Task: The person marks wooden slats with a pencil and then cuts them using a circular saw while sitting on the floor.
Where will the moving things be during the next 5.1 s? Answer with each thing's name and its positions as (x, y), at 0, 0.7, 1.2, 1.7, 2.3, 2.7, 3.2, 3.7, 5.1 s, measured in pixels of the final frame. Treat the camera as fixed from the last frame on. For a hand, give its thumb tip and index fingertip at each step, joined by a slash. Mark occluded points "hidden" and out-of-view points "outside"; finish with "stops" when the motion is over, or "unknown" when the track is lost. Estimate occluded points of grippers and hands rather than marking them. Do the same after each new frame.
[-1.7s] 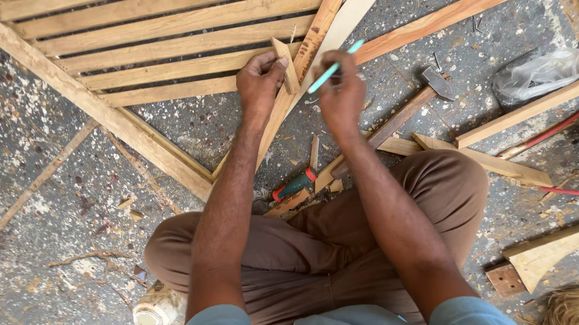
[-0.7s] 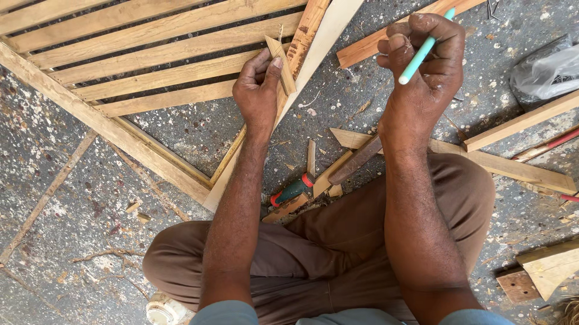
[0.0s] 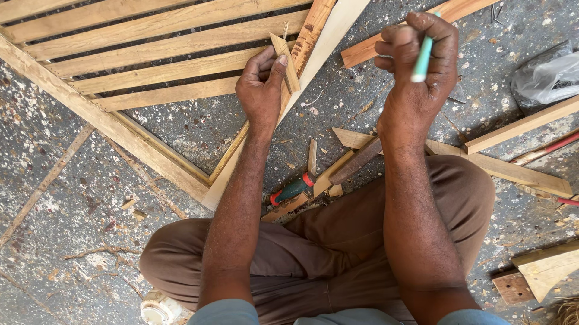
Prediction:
mint green pencil: (426, 49) (384, 52) (351, 57) (331, 59) (314, 66) (323, 71) (317, 67) (314, 71) (339, 62)
short angle-cut wood piece: (286, 62) (287, 61) (287, 59) (288, 58) (289, 58) (289, 57) (289, 57) (290, 57) (312, 58)
long wooden slat with dark markings: (300, 54) (300, 54) (300, 54) (300, 54) (300, 54) (300, 54) (300, 54) (300, 54) (270, 66)
left hand: (282, 61)/(273, 50) (282, 61)/(273, 49) (283, 60)/(274, 47) (284, 58)/(275, 47) (284, 58)/(275, 47) (285, 58)/(275, 47) (285, 57)/(276, 46) (286, 57)/(276, 45) (281, 86)/(263, 62)
right hand: (409, 36)/(412, 26) (370, 42)/(371, 38) (343, 51)/(340, 45) (326, 59)/(327, 52) (307, 71)/(310, 58) (316, 75)/(317, 69) (317, 74)/(314, 65) (313, 75)/(313, 67) (320, 91)/(325, 77)

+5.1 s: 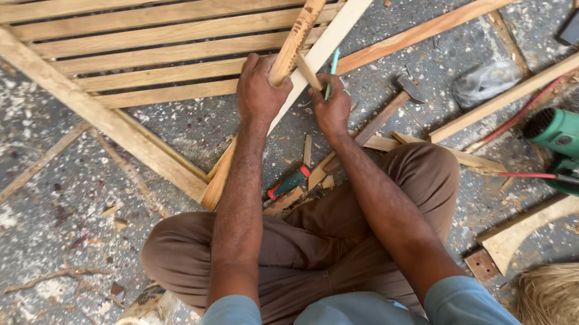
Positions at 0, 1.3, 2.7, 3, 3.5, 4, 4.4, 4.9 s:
mint green pencil: (332, 72) (380, 73) (427, 59) (307, 142) (358, 94) (312, 44) (309, 44) (326, 100)
short angle-cut wood piece: (308, 71) (292, 125) stops
longer angle-cut wood piece: (320, 171) (320, 171) (320, 171) (309, 174) (329, 97) (279, 41) stops
long wooden slat with dark markings: (283, 65) (262, 66) (265, 67) (267, 67) (260, 61) (273, 59) (276, 59) (281, 62)
hammer with wooden handle: (377, 122) (341, 144) (396, 82) (391, 74) stops
left hand: (288, 83)/(277, 62) (275, 69)/(257, 49) (278, 67)/(256, 43) (279, 68)/(257, 46) (274, 66)/(253, 47) (280, 76)/(265, 55) (283, 75)/(267, 54) (288, 75)/(273, 54)
right hand: (315, 95)/(320, 83) (357, 112)/(365, 84) (386, 90)/(399, 74) (324, 162)/(319, 154) (336, 116)/(346, 116) (292, 67)/(301, 59) (290, 69)/(301, 57) (367, 133)/(369, 119)

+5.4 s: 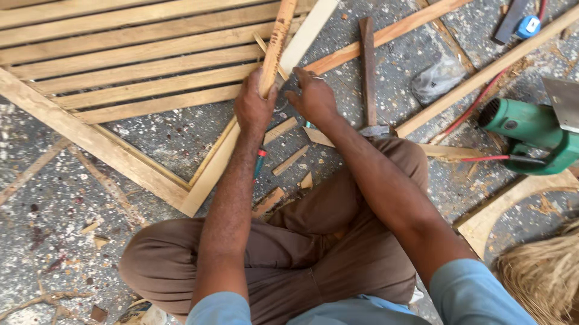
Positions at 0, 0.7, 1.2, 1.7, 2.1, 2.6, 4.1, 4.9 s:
longer angle-cut wood piece: (268, 53) (274, 55) (274, 55) (274, 72) stops
long wooden slat with dark markings: (269, 74) (272, 77) (275, 73) (265, 73) (267, 74) (281, 70) (288, 75) (257, 154)
green circular saw: (537, 129) (537, 129) (537, 129) (537, 129) (537, 129) (557, 131) (366, 61) (364, 62)
left hand: (276, 86)/(261, 68) (279, 86)/(264, 66) (281, 84)/(264, 64) (272, 89)/(260, 68) (273, 91)/(262, 71) (285, 85)/(272, 63) (293, 85)/(277, 67) (292, 83)/(281, 78)
right hand: (291, 96)/(298, 73) (285, 84)/(287, 67) (285, 85)/(287, 68) (422, 119)/(430, 104) (550, 171)/(528, 166) (565, 147)/(538, 139) (346, 79)/(347, 57) (342, 86)/(343, 69)

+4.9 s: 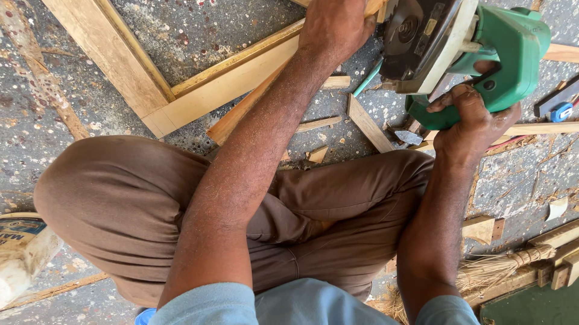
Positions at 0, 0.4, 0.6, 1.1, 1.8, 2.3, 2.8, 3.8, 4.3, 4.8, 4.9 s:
green circular saw: (463, 52) (461, 50) (459, 47) (457, 43) (453, 41) (451, 37) (447, 30) (451, 24) (453, 19) (455, 13) (456, 10)
left hand: (370, 20)/(361, 2) (370, 19)/outside (369, 19)/(360, 0) (370, 18)/outside (368, 20)/outside (367, 20)/outside (366, 21)/outside (366, 21)/outside (369, 25)/outside stops
right hand: (464, 90)/(477, 66) (463, 91)/(479, 58) (464, 87)/(480, 55) (463, 84)/(479, 51) (461, 82)/(478, 50) (460, 77)/(479, 47) (460, 77)/(476, 44) (463, 70)/(479, 36) (463, 65)/(480, 32) (464, 57)/(481, 25) (466, 55)/(482, 23)

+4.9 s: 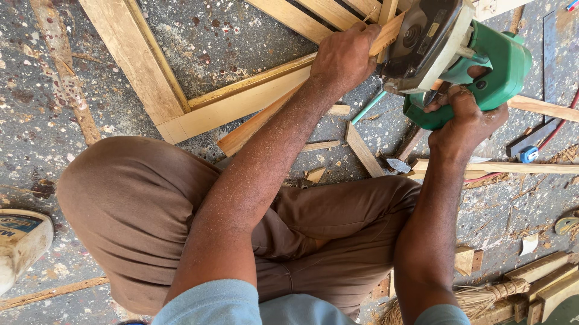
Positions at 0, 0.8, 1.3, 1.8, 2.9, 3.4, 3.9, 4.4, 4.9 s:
longer angle-cut wood piece: (387, 14) (387, 14) (387, 14) (387, 14) (395, 5) (368, 48) (342, 39) (351, 41) (346, 54)
long wooden slat with dark markings: (273, 108) (381, 19) outside outside (300, 20) (300, 20) (300, 20) outside outside
green circular saw: (453, 57) (528, 122) (564, 144) (540, 162) (479, 208) (471, 219) (481, 212) stops
left hand: (369, 61)/(373, 26) (376, 38)/(381, 1) outside outside (391, 12)/(384, 5) (358, 50)/(354, 42) (328, 37)/(324, 34) (354, 49)/(331, 22) (357, 69)/(335, 32)
right hand: (458, 93)/(470, 69) (524, 162)/(521, 158) (550, 188)/(542, 186) (536, 204)/(532, 203) (476, 242)/(479, 235) (475, 247)/(473, 231) (408, 144)/(421, 127) (332, 89)/(343, 72) (369, 95)/(391, 78)

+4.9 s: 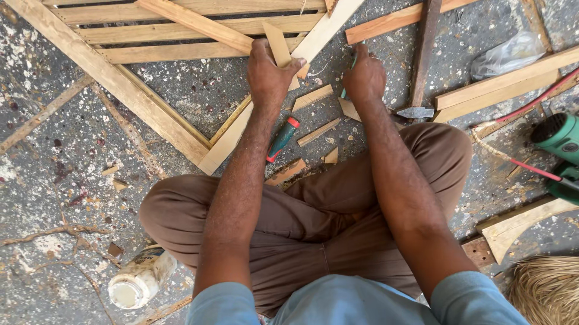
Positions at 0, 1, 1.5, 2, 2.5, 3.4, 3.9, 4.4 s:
mint green pencil: (349, 76) (318, 73) (315, 74) (325, 66) (342, 60) (316, 68) (311, 69) (319, 70)
left hand: (302, 58)/(271, 44) (294, 96)/(280, 41) stops
right hand: (347, 71)/(358, 47) (306, 81)/(308, 89) (302, 83)/(305, 93) (314, 76)/(314, 76) (346, 50)/(337, 34) (306, 69)/(303, 59) (301, 71)/(300, 61) (313, 75)/(308, 66)

